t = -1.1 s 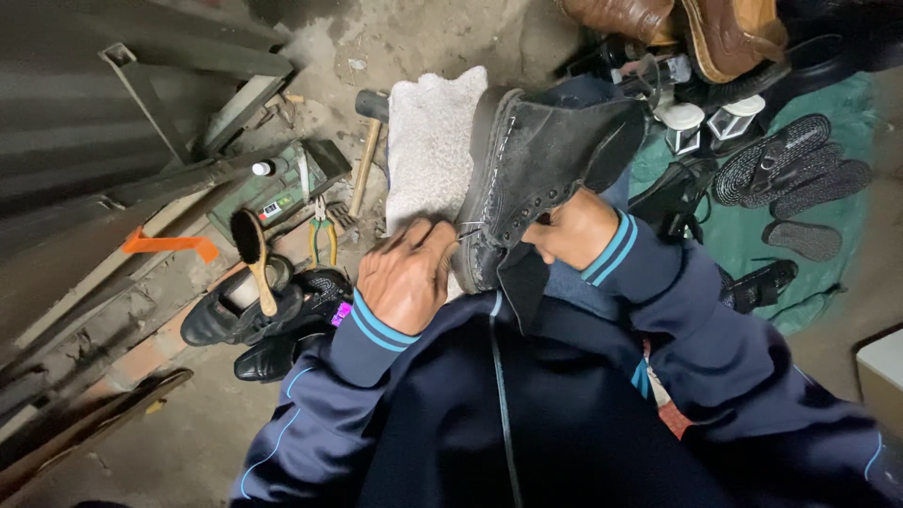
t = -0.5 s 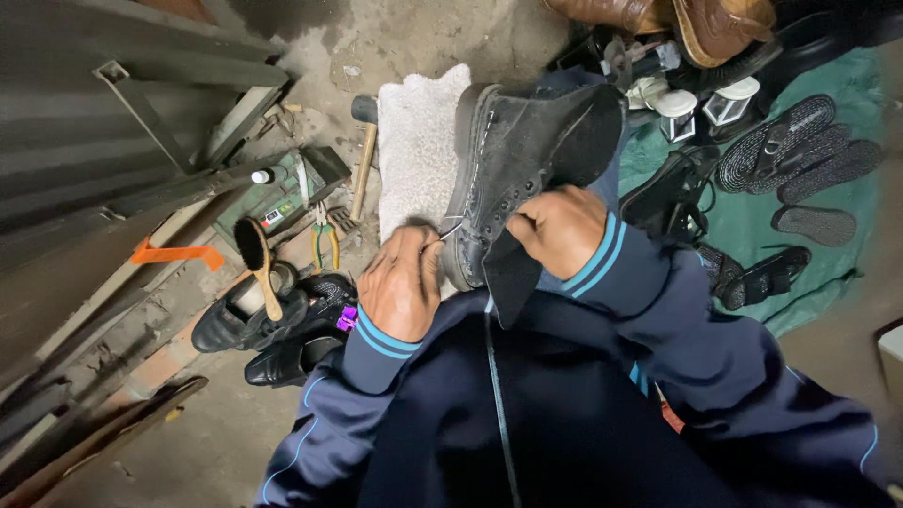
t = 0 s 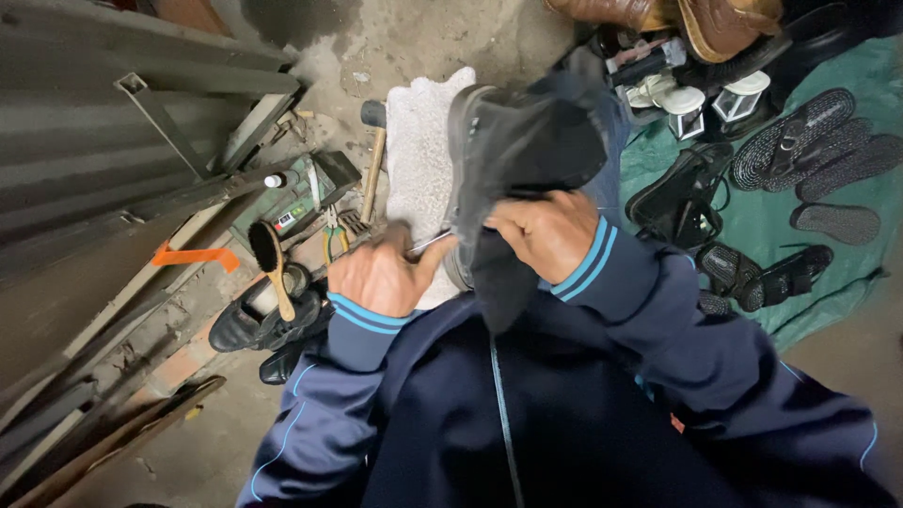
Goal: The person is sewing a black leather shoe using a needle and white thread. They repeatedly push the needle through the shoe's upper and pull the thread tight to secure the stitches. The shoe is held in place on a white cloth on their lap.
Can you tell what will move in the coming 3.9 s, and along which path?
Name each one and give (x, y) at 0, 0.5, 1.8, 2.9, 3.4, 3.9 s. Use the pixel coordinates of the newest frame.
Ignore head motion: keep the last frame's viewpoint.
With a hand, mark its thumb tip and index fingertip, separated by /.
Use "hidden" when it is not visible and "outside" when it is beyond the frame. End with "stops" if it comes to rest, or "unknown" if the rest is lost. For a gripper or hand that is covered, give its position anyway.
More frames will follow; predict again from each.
sewing awl needle: (427, 243) (430, 240) (395, 251) (406, 341) (406, 256) (434, 266)
white thread: hidden hidden (562, 210) (527, 220) (550, 225) (540, 225)
left hand: (449, 245)/(402, 259) (456, 243)/(403, 253) (408, 252)/(389, 274) (443, 318)/(410, 348) (416, 245)/(398, 269) (439, 273)/(417, 281)
right hand: (495, 210)/(495, 223) (469, 232)/(512, 229) (632, 197)/(657, 232) (489, 215)/(521, 243) (642, 223)/(638, 230) (573, 229)/(569, 217)

